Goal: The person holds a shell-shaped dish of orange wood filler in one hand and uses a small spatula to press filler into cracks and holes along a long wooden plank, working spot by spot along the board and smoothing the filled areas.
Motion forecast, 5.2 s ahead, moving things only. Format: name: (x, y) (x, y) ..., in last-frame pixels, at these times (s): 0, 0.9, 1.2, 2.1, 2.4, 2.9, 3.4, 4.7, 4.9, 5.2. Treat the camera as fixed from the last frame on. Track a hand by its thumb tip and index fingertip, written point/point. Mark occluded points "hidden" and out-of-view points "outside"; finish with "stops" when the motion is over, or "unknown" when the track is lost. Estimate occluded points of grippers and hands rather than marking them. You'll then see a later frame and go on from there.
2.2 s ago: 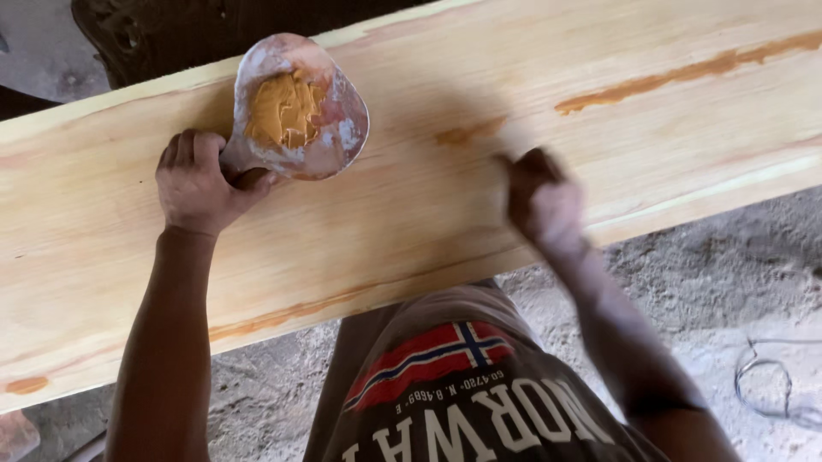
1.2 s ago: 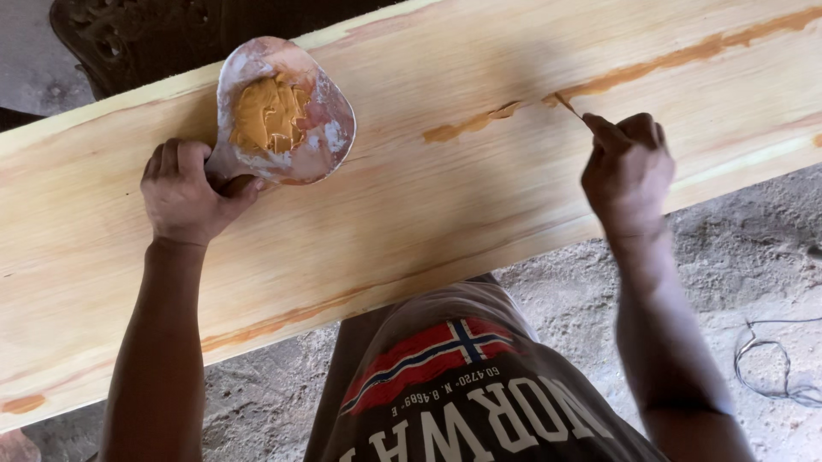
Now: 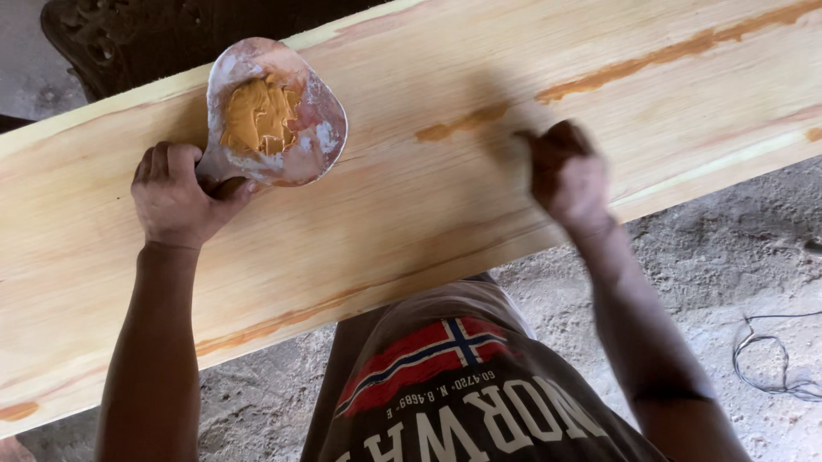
small narrow spatula: (521, 135) (578, 112) (603, 123) (547, 129) (601, 113) (569, 126) (561, 116) (568, 118) (693, 69) (709, 67)
right hand: (538, 141)/(520, 131) (586, 116)/(574, 114) (615, 124)/(602, 124) (571, 144)/(556, 127) (606, 124)/(594, 111) (566, 141)/(552, 124) (553, 140)/(548, 113) (590, 132)/(577, 116) (702, 89)/(692, 78) (723, 86)/(714, 62)

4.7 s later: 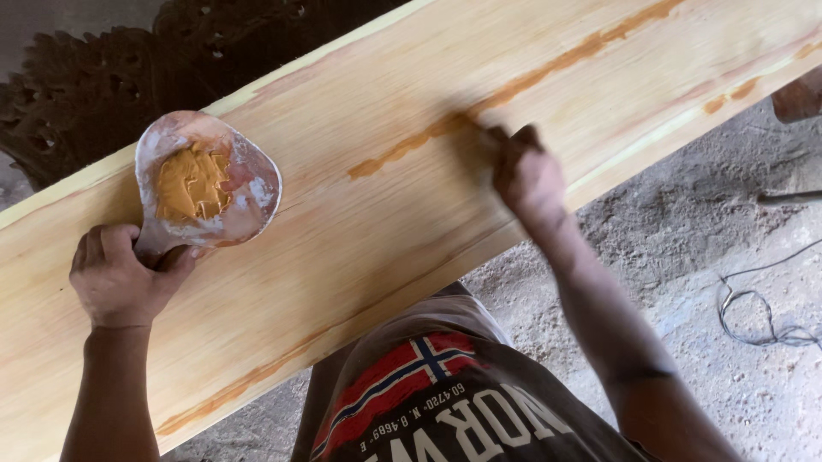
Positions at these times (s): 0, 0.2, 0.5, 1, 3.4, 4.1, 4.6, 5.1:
plastic scoop dish of orange filler: (205, 180) (205, 180) (204, 183) (201, 181) (224, 214) (233, 162) (47, 346) (83, 355)
small narrow spatula: (491, 131) (591, 68) (603, 64) (619, 64) (503, 191) (377, 177) (394, 296) (170, 375)
left hand: (190, 248)/(136, 246) (188, 249)/(137, 245) (193, 251)/(136, 248) (188, 250)/(133, 246) (201, 229)/(154, 224) (221, 223)/(167, 213) (66, 415)/(27, 423) (100, 426)/(53, 425)
right hand: (513, 140)/(498, 127) (603, 85)/(593, 75) (619, 79)/(607, 59) (619, 75)/(601, 66) (528, 216)/(512, 200) (376, 180)/(391, 169) (408, 301)/(392, 287) (198, 383)/(178, 375)

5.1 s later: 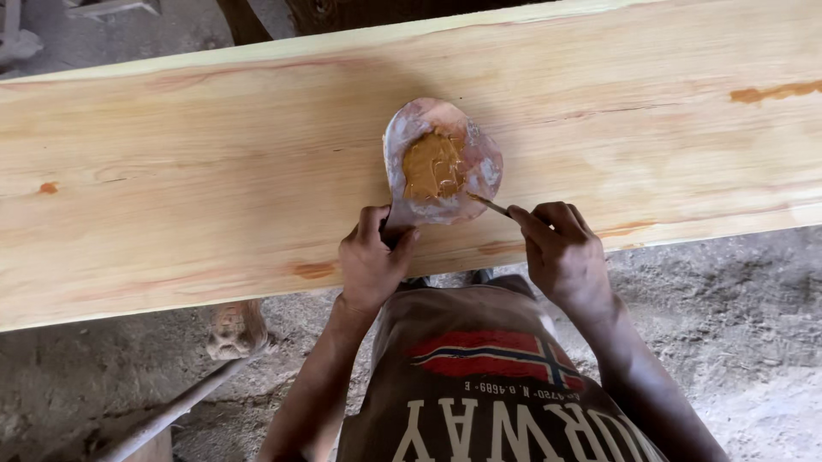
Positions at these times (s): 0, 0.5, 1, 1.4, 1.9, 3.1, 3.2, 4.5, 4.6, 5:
plastic scoop dish of orange filler: (441, 164) (445, 161) (382, 167) (366, 180) (356, 179) (363, 181) (365, 182) (434, 187) stops
small narrow spatula: (501, 210) (469, 201) (545, 164) (488, 111) (483, 115) (500, 111) (495, 110) (532, 140) (506, 151) (577, 148)
left hand: (417, 232)/(392, 212) (419, 231)/(394, 208) (378, 240)/(348, 227) (358, 255)/(327, 245) (348, 254)/(317, 244) (350, 256)/(320, 242) (351, 256)/(321, 243) (409, 253)/(383, 232) stops
right hand: (524, 226)/(512, 212) (497, 219)/(477, 202) (569, 177)/(554, 165) (508, 129)/(494, 110) (506, 129)/(488, 112) (505, 126)/(485, 103) (503, 124)/(490, 102) (556, 148)/(542, 135) (531, 161)/(516, 150) (596, 155)/(580, 137)

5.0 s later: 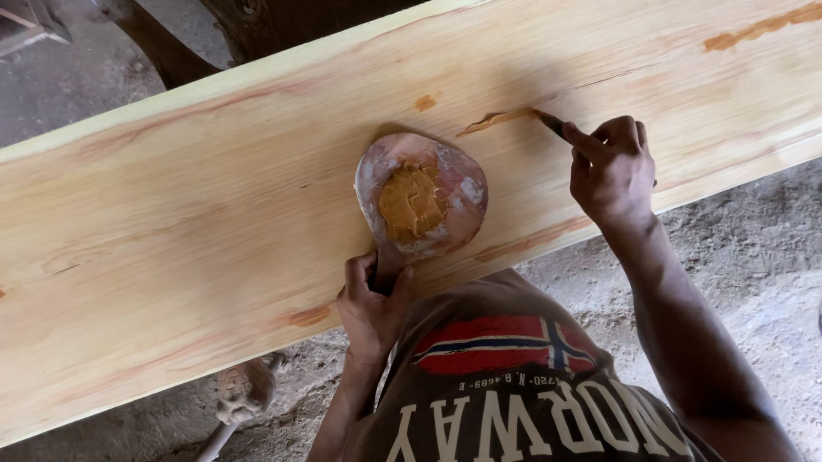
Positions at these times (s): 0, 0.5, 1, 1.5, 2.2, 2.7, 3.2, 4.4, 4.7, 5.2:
small narrow spatula: (557, 127) (539, 128) (536, 133) (528, 135) (546, 119) (512, 143) (579, 108) (538, 129) (579, 113) (521, 137)
right hand: (577, 132)/(558, 116) (557, 138)/(538, 123) (548, 146)/(545, 133) (546, 142)/(536, 130) (552, 141)/(543, 125) (528, 152)/(513, 128) (600, 113)/(586, 108) (560, 158)/(556, 129) (571, 128)/(577, 128) (557, 147)/(546, 130)

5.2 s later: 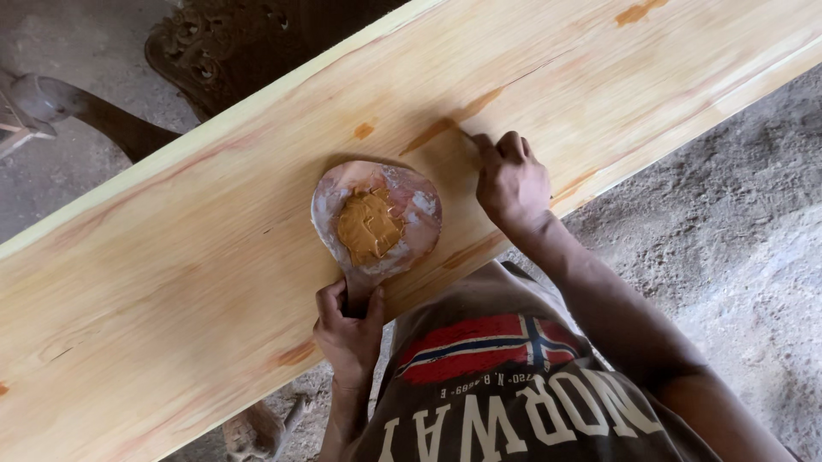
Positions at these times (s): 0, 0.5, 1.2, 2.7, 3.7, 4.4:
plastic scoop dish of orange filler: (374, 222) (374, 222) (390, 214) (379, 211) (262, 228) (345, 216)
small narrow spatula: (471, 139) (532, 94) (541, 76) (489, 126) (552, 89) (522, 99)
left hand: (379, 289)/(346, 282) (378, 289)/(345, 283) (385, 283)/(353, 271) (381, 282)/(352, 273) (291, 309)/(261, 312) (353, 292)/(321, 285)
right hand: (508, 141)/(494, 127) (531, 119)/(521, 106) (555, 74)/(538, 75) (523, 140)/(511, 118) (556, 113)/(551, 99) (527, 112)/(517, 97)

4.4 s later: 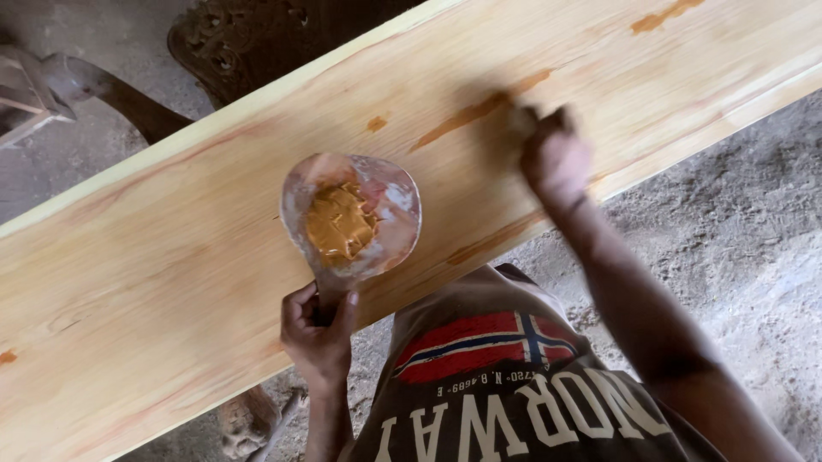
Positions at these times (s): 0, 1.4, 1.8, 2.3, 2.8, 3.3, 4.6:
plastic scoop dish of orange filler: (348, 219) (399, 215) (401, 209) (404, 208) (405, 210) (402, 208) (391, 208)
small narrow spatula: (527, 115) (569, 89) (619, 79) (625, 77) (605, 79) (586, 83) (582, 88)
left hand: (351, 294)/(320, 285) (384, 284)/(354, 270) (386, 279)/(356, 267) (387, 276)/(360, 261) (385, 276)/(357, 260) stops
right hand: (531, 129)/(522, 113) (582, 89)/(567, 90) (629, 70)/(629, 71) (640, 74)/(633, 74) (602, 92)/(597, 82) (598, 89)/(596, 82) (595, 95)/(576, 83)

